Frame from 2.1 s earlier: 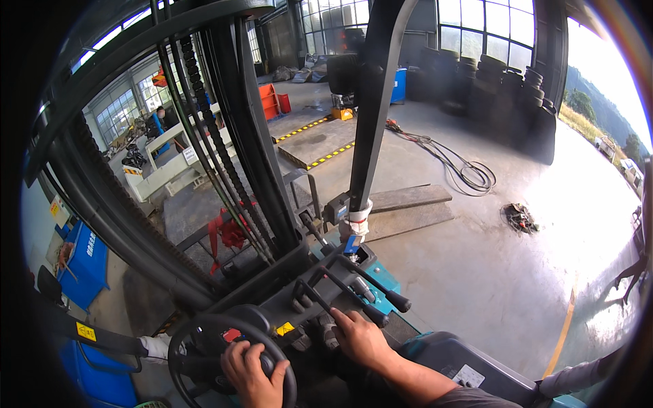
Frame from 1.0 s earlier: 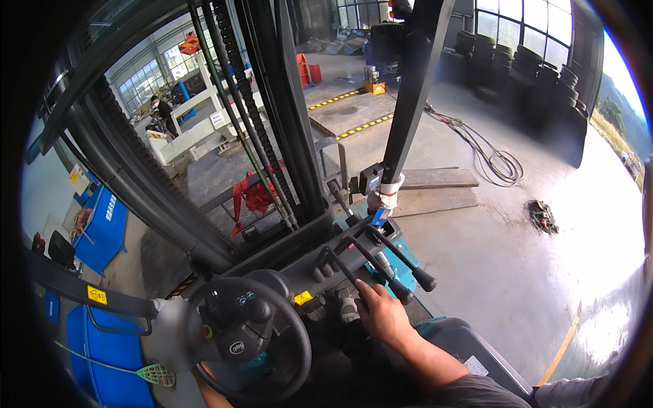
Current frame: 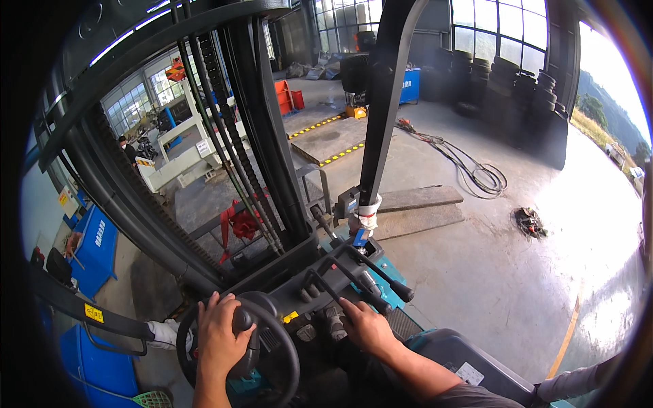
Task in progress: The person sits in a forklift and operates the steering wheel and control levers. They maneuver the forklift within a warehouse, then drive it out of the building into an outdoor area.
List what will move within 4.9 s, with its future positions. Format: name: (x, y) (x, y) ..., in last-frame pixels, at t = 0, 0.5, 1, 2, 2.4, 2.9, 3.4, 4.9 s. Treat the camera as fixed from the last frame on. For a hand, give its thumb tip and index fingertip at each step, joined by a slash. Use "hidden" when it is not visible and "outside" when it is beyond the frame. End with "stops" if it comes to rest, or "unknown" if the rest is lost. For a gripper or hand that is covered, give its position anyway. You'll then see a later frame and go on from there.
black steering wheel: (239, 355) (239, 353) (241, 355) (241, 354) (241, 353) (252, 361) (252, 361) (240, 358)
black lift control lever: (337, 297) (336, 294) (333, 292) (328, 283) (328, 283) (337, 291) (338, 292) (333, 294)
black tilt control lever: (363, 290) (363, 290) (363, 290) (363, 290) (363, 290) (363, 290) (363, 290) (353, 273)
left hand: (252, 328)/(238, 304) (270, 333)/(248, 310) (275, 339)/(252, 316) (286, 351)/(269, 324) (292, 381)/(283, 358) (195, 366)/(194, 360) (199, 378)/(196, 370) (207, 368)/(192, 355)
right hand: (342, 321)/(342, 299) (342, 317)/(342, 296) (341, 313)/(340, 294) (333, 302)/(333, 285) (334, 303)/(333, 285) (346, 312)/(343, 291) (346, 313)/(344, 292) (344, 281)/(349, 273)

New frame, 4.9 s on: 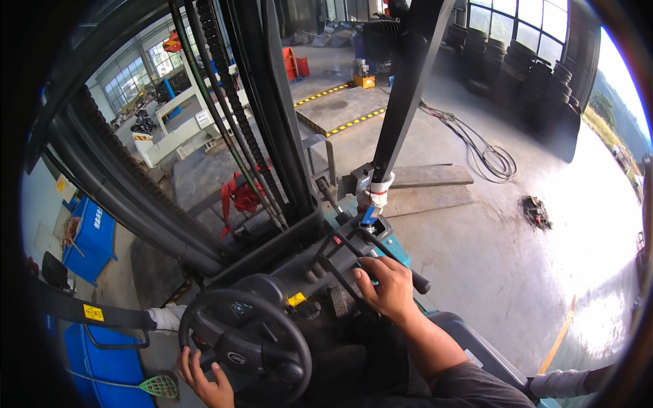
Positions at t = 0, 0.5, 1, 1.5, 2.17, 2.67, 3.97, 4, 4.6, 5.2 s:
black steering wheel: (245, 350) (245, 350) (245, 350) (245, 350) (247, 350) (252, 348) (251, 346) (251, 346) (255, 337) (250, 341)
black tilt control lever: (367, 262) (366, 262) (365, 261) (364, 259) (366, 264) (359, 259) (372, 277) stops
teal and black forklift: (294, 268) (294, 268) (294, 268) (294, 268) (294, 268) (294, 268) (294, 268) (294, 268) (277, 261) (274, 262)
right hand: (357, 271)/(363, 262) (350, 263)/(358, 258) (350, 258)/(355, 257) (350, 257)/(355, 256) (363, 275)/(367, 273) (368, 253)/(370, 252) (352, 291)/(352, 284) (353, 289)/(353, 282) (354, 293)/(355, 270) (357, 292)/(359, 268)

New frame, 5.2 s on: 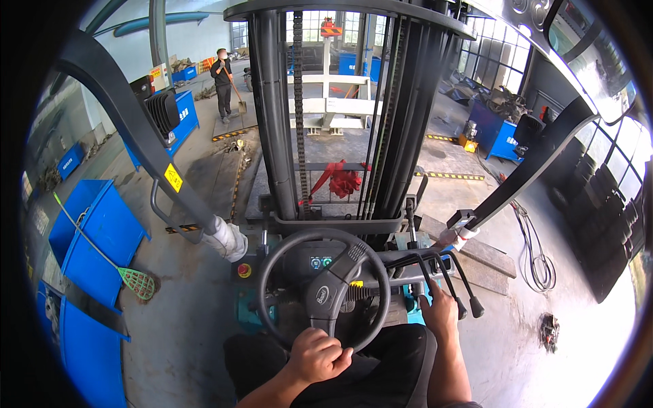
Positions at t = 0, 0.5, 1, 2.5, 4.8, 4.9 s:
black steering wheel: (323, 292) (322, 293) (320, 293) (321, 297) (305, 286) (307, 287)
black lift control lever: (428, 279) (426, 281) (425, 280) (427, 278) (419, 262) (420, 262)
left hand: (349, 349)/(334, 357) (339, 348)/(324, 357) (301, 332)/(291, 341) (292, 330)/(285, 339) (265, 312)/(261, 320) (269, 313)/(265, 319)
right hand: (422, 298)/(432, 281) (420, 298)/(430, 283) (419, 297)/(429, 283) (422, 295)/(432, 282) (416, 273)/(423, 264) (416, 272)/(424, 263)

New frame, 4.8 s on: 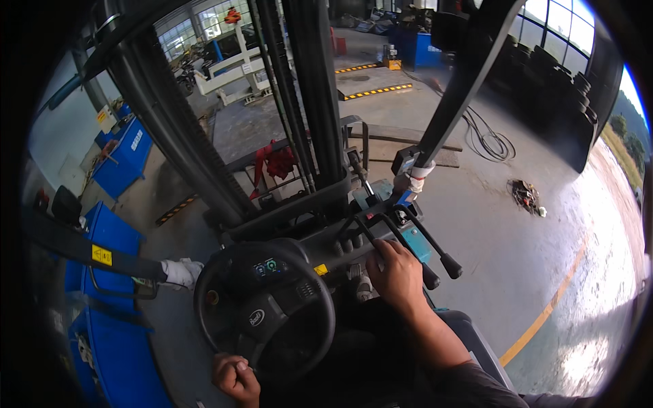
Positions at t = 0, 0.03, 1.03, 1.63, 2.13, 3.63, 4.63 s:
black steering wheel: (264, 312) (266, 313) (285, 306) (281, 306) (283, 295) (272, 307) (205, 297)
black lift control lever: (372, 241) (373, 240) (389, 262) (389, 262) (389, 262) (388, 292) (306, 322)
black tilt control lever: (410, 253) (410, 253) (409, 245) (412, 248) (409, 249) (323, 386) (323, 386)
teal and black forklift: (311, 233) (310, 234) (274, 250) (284, 245) (266, 255) (233, 308) (260, 291)
left hand: (235, 363)/(236, 370) (237, 363)/(237, 368) (249, 362)/(247, 373) (315, 372)/(303, 379) (231, 250)/(225, 260) (248, 368)/(229, 351) (178, 274)/(177, 248)
right hand: (372, 257)/(377, 242) (372, 255)/(378, 240) (426, 221)/(421, 214) (404, 271)/(410, 255) (399, 289)/(400, 260) (399, 314)/(394, 288) (303, 342)/(319, 317)

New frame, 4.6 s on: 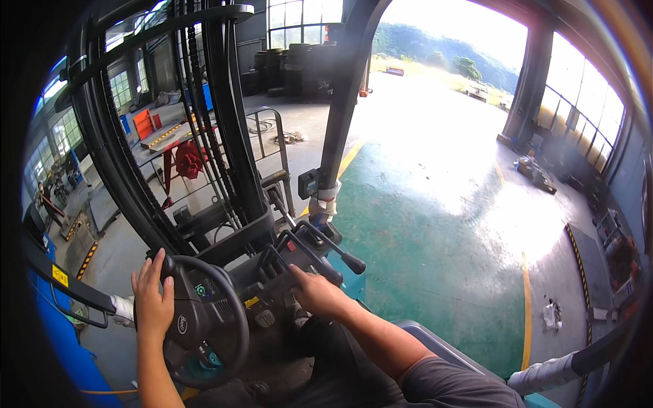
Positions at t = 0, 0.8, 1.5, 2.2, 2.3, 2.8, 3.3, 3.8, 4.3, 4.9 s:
black steering wheel: (192, 322) (150, 342) (124, 329) (134, 324) (136, 323) (138, 325) (142, 305) (150, 283) (167, 256) (183, 223)
black lift control lever: (286, 265) (203, 378) (140, 393) (159, 387) (161, 386) (163, 377) (152, 358) (159, 319) (170, 278) (185, 229)
teal and black forklift: (238, 270) (143, 309) (109, 305) (109, 291) (115, 291) (112, 292) (132, 284) (143, 261) (169, 232) (186, 201)
left hand: (166, 280)/(160, 253) (84, 322)/(91, 311) (94, 398)/(92, 392) (85, 366)/(84, 367) (70, 316)/(72, 321) (95, 386)/(94, 384) (76, 272)/(76, 279) (91, 247)/(91, 254) (128, 213)/(130, 213) (161, 206)/(163, 207)
right hand: (294, 290)/(292, 265) (223, 398)/(228, 370) outside/(166, 392) (184, 404)/(183, 389) (185, 401)/(185, 386) (187, 395)/(191, 380) (174, 371)/(174, 359) (177, 335)/(180, 325) (185, 293)/(188, 286) (196, 245)/(200, 240)

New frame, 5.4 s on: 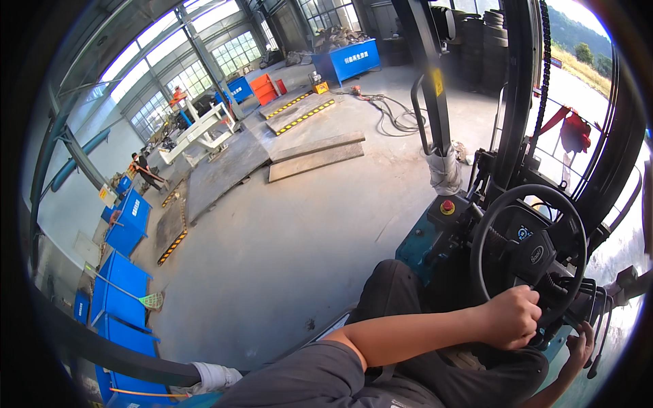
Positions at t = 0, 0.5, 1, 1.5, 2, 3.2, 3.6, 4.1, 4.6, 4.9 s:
black steering wheel: (531, 257) (529, 191) (534, 151) (531, 136) (563, 124) (579, 96) (581, 98) (585, 91) stops
black lift control lever: (589, 314) (585, 272) (579, 217) (572, 183) (596, 165) (598, 120) (599, 114) (599, 108) (598, 101) (598, 101)
teal and black forklift: (546, 235) (555, 182) (553, 146) (545, 131) (570, 118) (583, 94) (592, 105) (592, 94) stops
left hand: (528, 338)/(518, 335) (564, 251)/(554, 247) (526, 125)/(519, 127) (564, 147)/(559, 147) (560, 104)/(557, 105) (574, 88)/(573, 89) (581, 87)/(579, 87) (594, 97)/(593, 97) (580, 83)/(579, 83) (589, 84)/(588, 84)
right hand: (583, 334)/(584, 323) (576, 287)/(575, 278) (573, 226)/(572, 221) (569, 188)/(569, 186) (595, 170)/(593, 168) (597, 122)/(597, 122) (597, 115)/(597, 116) (599, 110)/(598, 110) (597, 102)/(597, 103) (598, 102)/(598, 103)

